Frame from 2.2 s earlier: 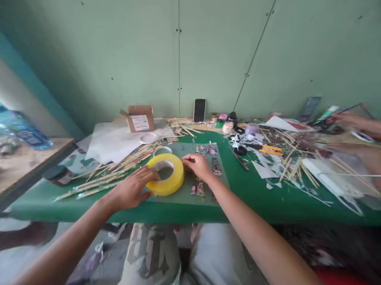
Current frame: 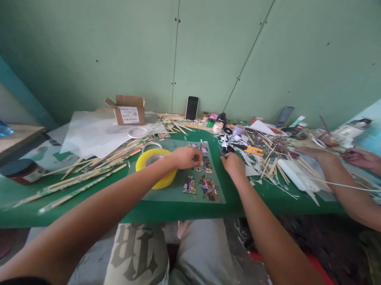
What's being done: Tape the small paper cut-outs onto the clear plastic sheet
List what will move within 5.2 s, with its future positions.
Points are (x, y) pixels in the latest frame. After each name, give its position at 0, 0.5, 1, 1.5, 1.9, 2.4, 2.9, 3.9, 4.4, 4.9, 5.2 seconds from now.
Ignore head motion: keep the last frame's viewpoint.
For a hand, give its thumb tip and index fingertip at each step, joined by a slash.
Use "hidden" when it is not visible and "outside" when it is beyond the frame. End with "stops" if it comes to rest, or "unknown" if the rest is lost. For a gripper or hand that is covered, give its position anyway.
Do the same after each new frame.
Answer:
slim pink craft knife: (223, 154) (234, 162) (207, 171) (207, 168) (206, 166) (207, 170) (213, 171) (227, 174) stops
strip of clear tape: (183, 162) (186, 156) (190, 159) (194, 158) (193, 158) (193, 157) (203, 151) (204, 153) (204, 155) (200, 224) (191, 232)
left hand: (199, 165)/(197, 165) (204, 156)/(202, 158) (203, 155)/(203, 157) (207, 153)/(205, 156) (206, 153)/(203, 155) (205, 152)/(203, 154) (204, 151)/(202, 153) (176, 181)/(175, 158) (166, 182)/(167, 168) (195, 225)/(203, 223) (186, 238)/(191, 239)
right hand: (223, 158)/(225, 158) (233, 168)/(231, 162) (212, 179)/(210, 177) (209, 173)/(207, 169) (208, 172)/(208, 166) (211, 175)/(209, 169) (205, 155)/(203, 155) (206, 152)/(203, 154) (209, 156)/(202, 154) (202, 242)/(192, 223) (205, 262)/(188, 234)

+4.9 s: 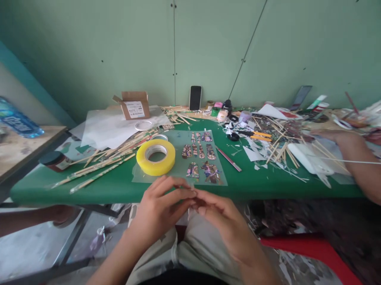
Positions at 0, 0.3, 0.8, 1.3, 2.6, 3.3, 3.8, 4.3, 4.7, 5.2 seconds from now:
yellowish roll of clear tape: (156, 157) (156, 157) (156, 157) (156, 157) (156, 157) (156, 157) (156, 157) (156, 157) (156, 154) (166, 159)
strip of clear tape: (194, 196) (187, 203) (182, 210) (185, 254) (198, 281) outside (113, 237) (104, 231) hidden hidden
left hand: (190, 197)/(197, 195) (184, 209)/(187, 208) (179, 216)/(180, 219) (194, 257)/(183, 251) outside/(208, 281) outside/(169, 277) (110, 243)/(117, 239) (99, 230)/(105, 229) (177, 167)/(168, 156) (168, 179)/(163, 161)
right hand: (195, 208)/(187, 194) (198, 224)/(185, 205) (191, 240)/(179, 209) (185, 265)/(184, 251) outside/(193, 275) outside (155, 255)/(168, 283) (178, 190)/(179, 198) (183, 146)/(181, 151) (177, 140)/(170, 131)

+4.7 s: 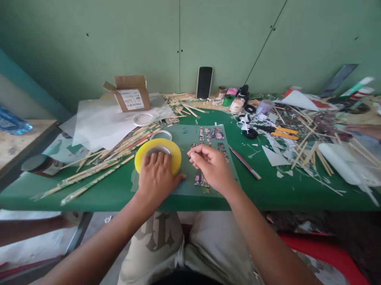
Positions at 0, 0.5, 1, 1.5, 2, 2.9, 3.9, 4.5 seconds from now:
yellowish roll of clear tape: (158, 158) (169, 169) (166, 175) (142, 158) (144, 166) (140, 160) stops
slim pink craft knife: (245, 163) (245, 163) (245, 163) (245, 163) (245, 163) (245, 163) (213, 211) (176, 187)
strip of clear tape: hidden hidden hidden (177, 176) (178, 176) (206, 188) (207, 175) (204, 172)
left hand: (183, 174)/(171, 160) (172, 196)/(167, 172) (172, 205)/(167, 179) (162, 171)/(147, 168) (162, 183)/(155, 168) (205, 187)/(203, 184) (211, 175)/(207, 172) (210, 174)/(206, 172)
right hand: (192, 153)/(188, 158) (186, 149)/(175, 135) (181, 162)/(177, 165) (200, 174)/(192, 176) (195, 177)/(193, 178) (211, 192)/(208, 189) (217, 216)/(212, 208) (179, 195)/(180, 194)

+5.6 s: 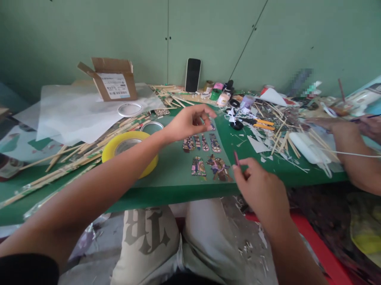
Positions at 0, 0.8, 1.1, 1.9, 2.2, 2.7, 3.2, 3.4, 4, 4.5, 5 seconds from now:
slim pink craft knife: (238, 162) hidden hidden (248, 158) stops
strip of clear tape: (211, 123) (213, 109) (224, 107) (222, 103) (225, 103) (230, 133) (204, 162) (204, 161) (202, 161) stops
left hand: (210, 130)/(213, 120) (205, 115)/(208, 105) (207, 123)/(211, 124) (222, 125)/(225, 104) (218, 111)/(208, 101) (218, 162)/(206, 157) (200, 176)/(194, 173) (199, 177)/(194, 173) (196, 177)/(194, 172) (195, 177)/(193, 170) (201, 189)/(205, 180)
right hand: (234, 169)/(235, 168) (223, 98)/(223, 104) (253, 85)/(241, 91) (234, 96)/(233, 102) (244, 91)/(243, 100) (247, 123)/(243, 131) (211, 145)/(210, 149) (209, 145)/(208, 149) (205, 145)/(204, 149) (206, 146)/(205, 150) (200, 146)/(200, 149)

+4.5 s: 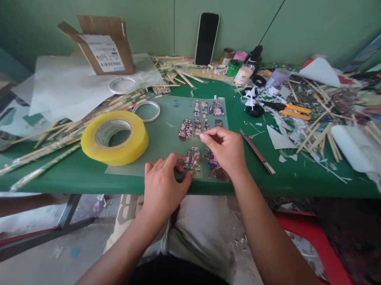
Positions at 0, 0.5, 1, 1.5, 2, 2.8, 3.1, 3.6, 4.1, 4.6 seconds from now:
yellowish roll of clear tape: (115, 137) (115, 137) (115, 137) (115, 137) (115, 137) (115, 137) (115, 137) (115, 137) (113, 136) (117, 157)
clear plastic sheet with paper cut-outs: (171, 135) (171, 135) (171, 135) (171, 135) (171, 135) (171, 135) (168, 135) (167, 139) (163, 141) (149, 138)
strip of clear tape: (195, 156) (193, 156) (192, 158) (193, 157) (192, 157) (193, 158) (193, 158) (190, 162) (186, 157) hidden
left hand: (185, 171)/(183, 163) (189, 186)/(196, 177) (188, 187)/(195, 178) (188, 187)/(197, 178) (188, 188)/(197, 177) (190, 159)/(191, 136) (185, 153)/(191, 136) (154, 170)/(164, 168) (130, 157)/(122, 147) (127, 188)/(120, 177)
right hand: (202, 135)/(201, 140) (196, 135)/(196, 138) (194, 138)/(196, 140) (194, 140)/(195, 142) (196, 138)/(199, 138) (200, 157)/(193, 142) (201, 182)/(194, 165) (196, 184)/(192, 174) (166, 183)/(161, 158) (117, 170)/(121, 126)

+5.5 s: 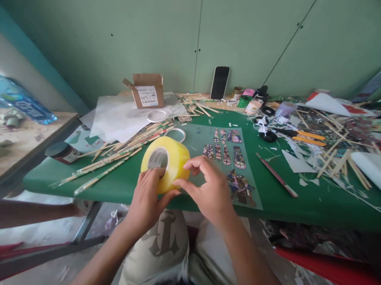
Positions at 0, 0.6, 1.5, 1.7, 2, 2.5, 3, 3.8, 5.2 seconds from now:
yellowish roll of clear tape: (166, 164) (162, 163) (164, 162) (164, 162) (165, 162) (170, 161) (171, 161) (173, 160) (167, 166)
left hand: (175, 184)/(167, 177) (171, 183)/(160, 173) (173, 183)/(165, 173) (175, 182)/(164, 173) (178, 182)/(165, 173) (181, 186)/(168, 170) (187, 184)/(175, 168) (191, 174)/(178, 155) (160, 191)/(159, 176)
right hand: (179, 174)/(182, 173) (172, 173)/(179, 167) (174, 172)/(184, 165) (180, 171)/(185, 165) (186, 168)/(186, 164) (195, 169)/(194, 176) (192, 167)/(199, 157) (218, 171)/(217, 172) (188, 193)/(182, 199)

